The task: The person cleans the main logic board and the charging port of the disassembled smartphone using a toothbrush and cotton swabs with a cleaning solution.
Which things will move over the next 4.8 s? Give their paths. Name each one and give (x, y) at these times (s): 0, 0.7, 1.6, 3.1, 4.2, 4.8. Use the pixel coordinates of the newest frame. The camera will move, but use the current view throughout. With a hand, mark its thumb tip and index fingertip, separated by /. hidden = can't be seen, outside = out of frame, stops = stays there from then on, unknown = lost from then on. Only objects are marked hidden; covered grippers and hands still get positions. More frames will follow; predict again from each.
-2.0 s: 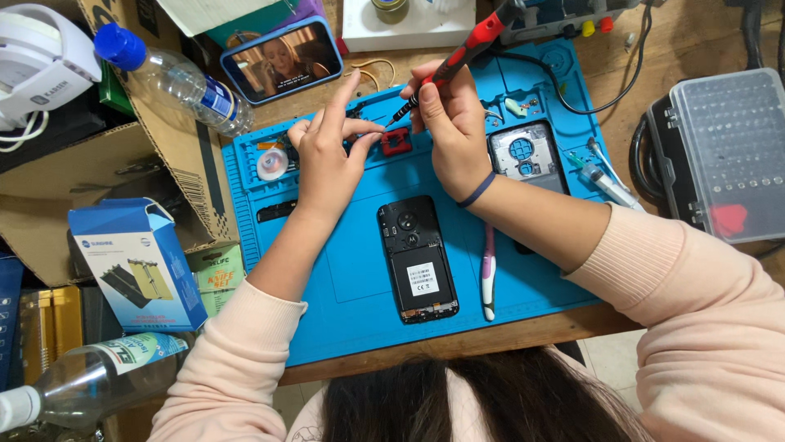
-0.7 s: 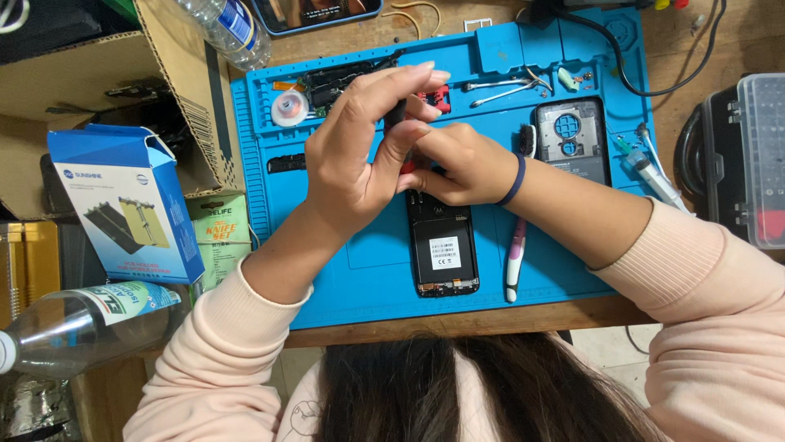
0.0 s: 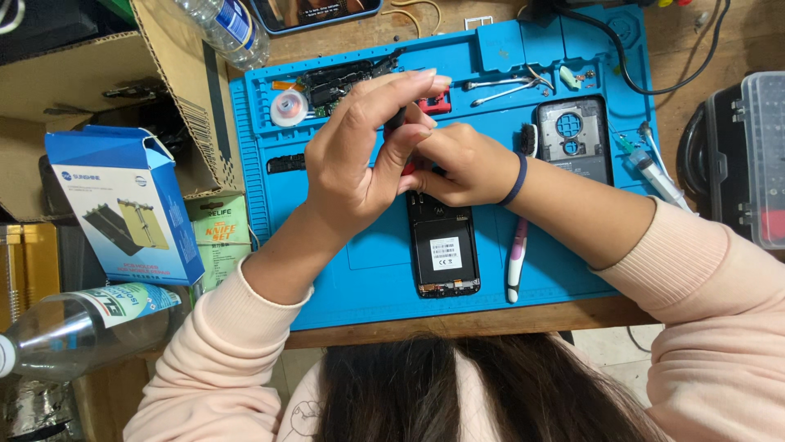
red and black screwdriver: (402, 133) (400, 148) (396, 156) (389, 158) (401, 138) (406, 156)
left hand: (417, 129)/(424, 83) (398, 151)/(415, 126) (371, 151)/(393, 136) (362, 136)/(382, 125) (406, 160)/(421, 95) (420, 171)/(431, 104)
right hand: (405, 186)/(404, 157) (403, 189)/(400, 168) (402, 188)/(393, 163) (402, 167)/(391, 159) (410, 166)/(415, 154) (414, 170)/(409, 158)

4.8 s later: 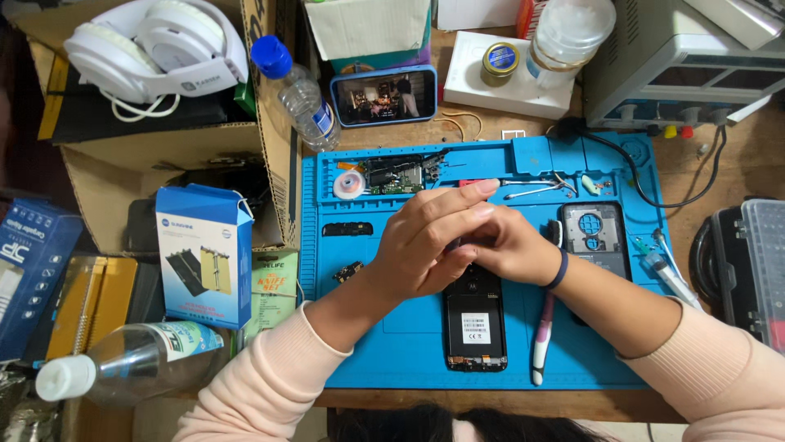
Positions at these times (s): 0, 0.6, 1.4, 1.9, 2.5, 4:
left hand: (476, 258)/(489, 210) (476, 255)/(489, 205) (476, 256)/(469, 195) (442, 297)/(468, 205) (452, 298)/(467, 204) (455, 289)/(465, 199)
right hand: (454, 249)/(450, 239) (451, 246)/(440, 236) (450, 241)/(437, 230) (445, 265)/(439, 231) (442, 271)/(432, 231) (438, 270)/(422, 225)

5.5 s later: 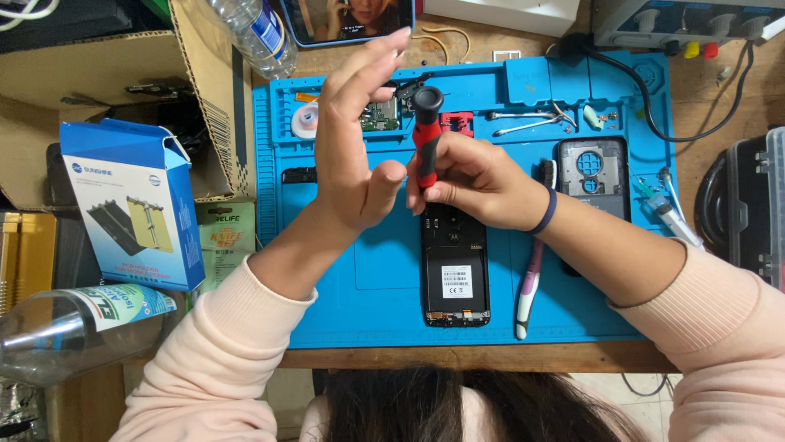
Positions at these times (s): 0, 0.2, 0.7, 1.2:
left hand: (392, 172)/(399, 58) (400, 175)/(403, 70) (404, 176)/(409, 77) (407, 178)/(416, 80)

